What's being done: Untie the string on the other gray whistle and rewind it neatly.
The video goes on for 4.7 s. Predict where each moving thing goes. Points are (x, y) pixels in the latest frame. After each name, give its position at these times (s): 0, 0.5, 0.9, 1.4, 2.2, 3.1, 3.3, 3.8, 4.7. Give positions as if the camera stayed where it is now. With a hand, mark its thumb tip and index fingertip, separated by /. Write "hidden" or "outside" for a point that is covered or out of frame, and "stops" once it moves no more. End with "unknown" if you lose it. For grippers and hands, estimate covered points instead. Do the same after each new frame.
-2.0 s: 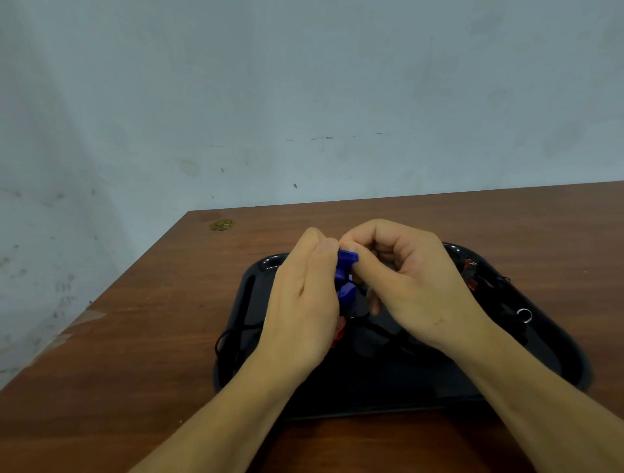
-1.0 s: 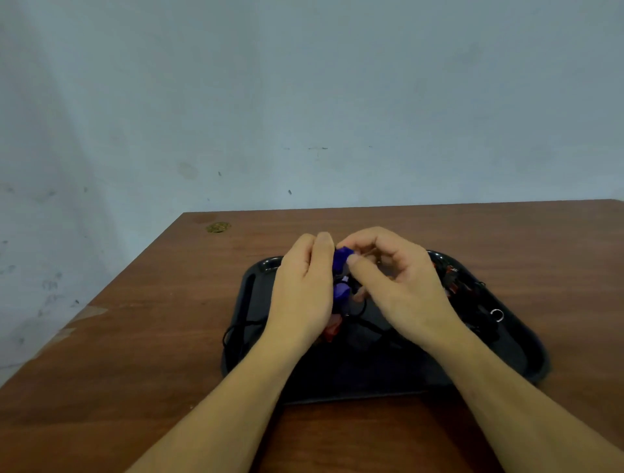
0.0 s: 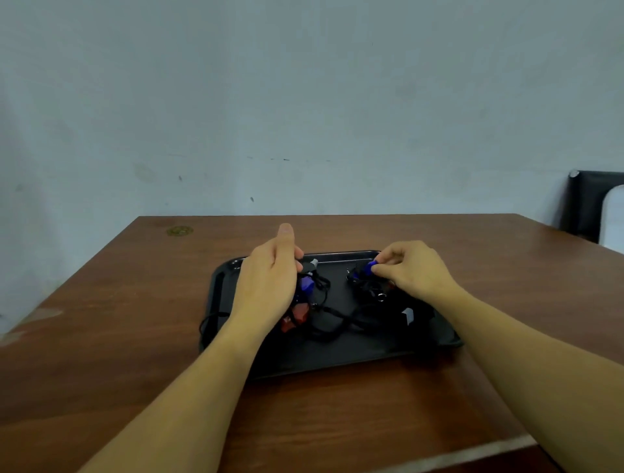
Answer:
gray and black whistle with black cord: (308, 266) (308, 266) (314, 244) (295, 208) (296, 230) (318, 249) (317, 238) (320, 238) (346, 235)
left hand: (282, 221)/(305, 257) (269, 223)/(298, 257) (285, 234)/(293, 239) (297, 219)/(311, 230) (295, 237)/(294, 234) (316, 259)/(311, 246) (310, 252)/(312, 241) (305, 239)/(308, 263) (331, 258)/(333, 271)
right hand: (372, 268)/(376, 267) (325, 267)/(296, 258) (319, 246)/(314, 240) (297, 235)/(291, 210) (312, 202)/(317, 215) (322, 227)/(297, 222) (321, 215)/(292, 232) (323, 211)/(300, 245) (332, 200)/(327, 202)

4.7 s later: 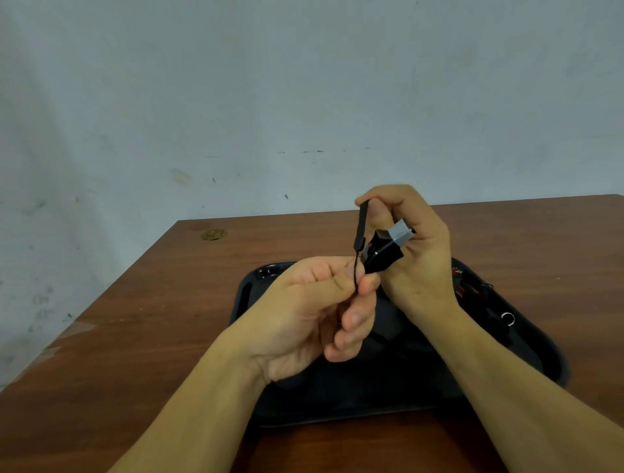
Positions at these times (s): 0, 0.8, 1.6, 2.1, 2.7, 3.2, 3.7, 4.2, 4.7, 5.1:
gray and black whistle with black cord: (385, 247) (373, 239) (346, 268) (365, 246) (314, 253) (353, 274) (356, 235) (323, 243) (359, 280) (387, 270)
left hand: (367, 276)/(370, 296) (342, 253)/(345, 276) (326, 260)/(310, 280) (333, 257)/(337, 284) (291, 258)/(288, 278) (329, 272)/(316, 293) (328, 251)/(335, 275) (300, 252)/(296, 276) (335, 276)/(317, 295) (351, 275)/(348, 300)
right hand: (366, 200)/(360, 202) (348, 251)/(350, 274) (348, 230)/(351, 249) (350, 231)/(361, 265) (332, 255)/(325, 275) (348, 234)/(348, 252) (345, 249)/(363, 270) (330, 265)/(324, 279) (353, 244)/(368, 266) (367, 236)/(394, 273)

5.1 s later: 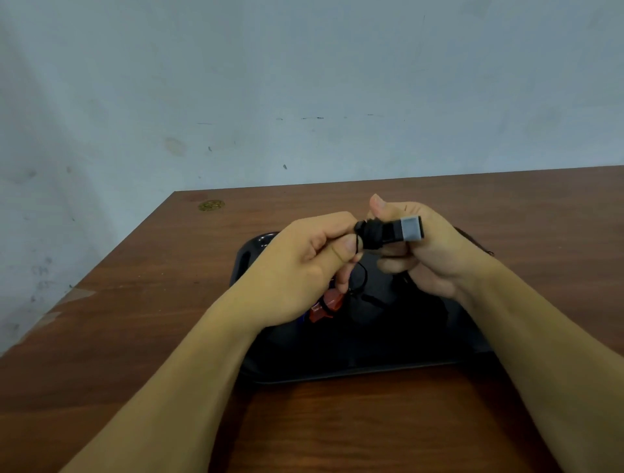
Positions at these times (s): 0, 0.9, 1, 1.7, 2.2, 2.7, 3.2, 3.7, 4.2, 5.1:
gray and black whistle with black cord: (388, 232) (322, 204) (324, 214) (377, 246) (365, 200) (328, 195) (339, 201) (347, 204) (355, 208) (345, 227)
left hand: (351, 238)/(348, 263) (297, 219)/(304, 243) (300, 223)/(298, 246) (350, 244)/(335, 260) (338, 212)/(345, 238) (308, 215)/(321, 234) (312, 208)/(308, 224) (307, 238)/(313, 232) (317, 254)/(323, 241) (336, 224)/(351, 207)
right hand: (368, 197)/(396, 235) (342, 226)/(332, 239) (345, 221)/(341, 237) (362, 202)/(384, 229) (371, 198)/(371, 228) (339, 220)/(347, 241) (350, 204)/(345, 221) (360, 202)/(350, 208) (361, 198)/(366, 211) (357, 215)/(357, 221)

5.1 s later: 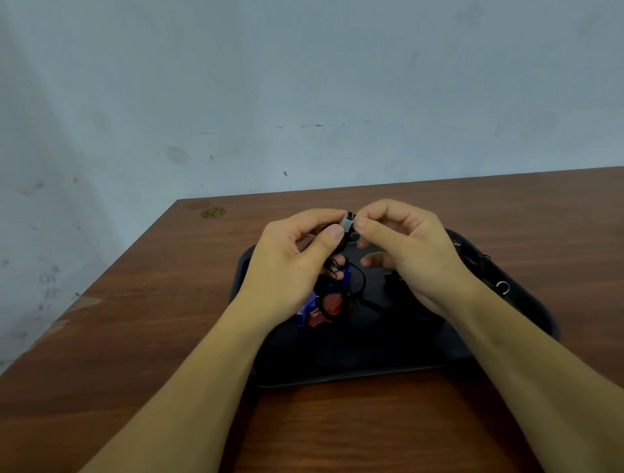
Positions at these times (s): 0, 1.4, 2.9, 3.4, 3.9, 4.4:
gray and black whistle with black cord: (342, 234) (340, 233) (328, 233) (333, 240) (334, 240) (370, 238)
left hand: (334, 231)/(348, 215) (334, 225)/(335, 230) (324, 223)/(328, 226) (319, 219)/(334, 221) (313, 215)/(332, 225) (309, 207)/(329, 230)
right hand: (353, 222)/(353, 228) (357, 209)/(353, 210) (340, 232)/(346, 220) (340, 241)/(346, 219) (350, 231)/(348, 227) (379, 237)/(389, 239)

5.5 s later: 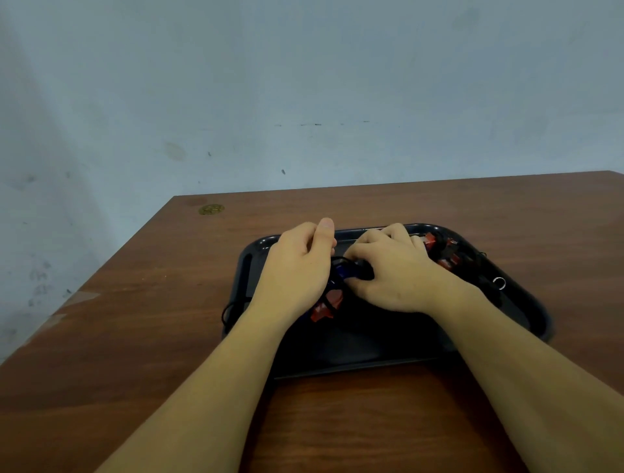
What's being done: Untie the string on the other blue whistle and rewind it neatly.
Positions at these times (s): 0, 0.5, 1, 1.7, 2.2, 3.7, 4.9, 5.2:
blue whistle with black cord: (345, 272) (356, 227) (351, 222) (332, 237) (334, 220) (339, 228) (348, 243) (345, 252)
left hand: (327, 215)/(338, 248) (341, 240)/(347, 220) (332, 214)/(341, 220) (329, 201)/(349, 206) (323, 202)/(338, 205) (326, 233)/(345, 219) (336, 246)/(354, 230) (347, 261)/(355, 238)
right hand: (341, 274)/(338, 257) (352, 230)/(349, 216) (373, 210)/(358, 216) (325, 241)/(317, 230) (346, 222)/(342, 222) (339, 250)/(353, 265) (341, 261)/(355, 278) (354, 272)/(366, 292)

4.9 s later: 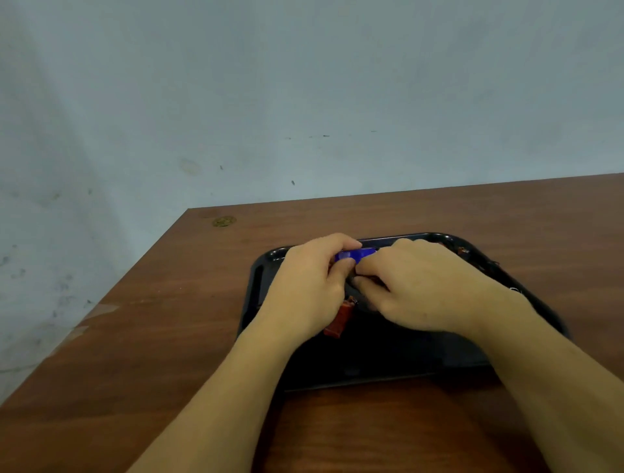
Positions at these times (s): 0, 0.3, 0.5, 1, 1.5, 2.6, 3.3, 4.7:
blue whistle with black cord: (357, 257) (354, 265) (355, 262) (353, 230) (323, 217) (365, 236) (380, 233) (354, 226)
left hand: (346, 259)/(363, 242) (357, 274)/(364, 250) (362, 267)/(368, 250) (336, 231)/(347, 229) (317, 219)/(330, 225) (373, 242)/(377, 239) (370, 231)/(388, 239) (341, 227)/(338, 220)
right hand: (351, 274)/(365, 290) (364, 284)/(377, 305) (357, 270)/(383, 301) (385, 234)/(389, 252) (348, 247)/(348, 255) (373, 209)/(363, 224) (376, 203)/(370, 223) (362, 234)/(353, 247)

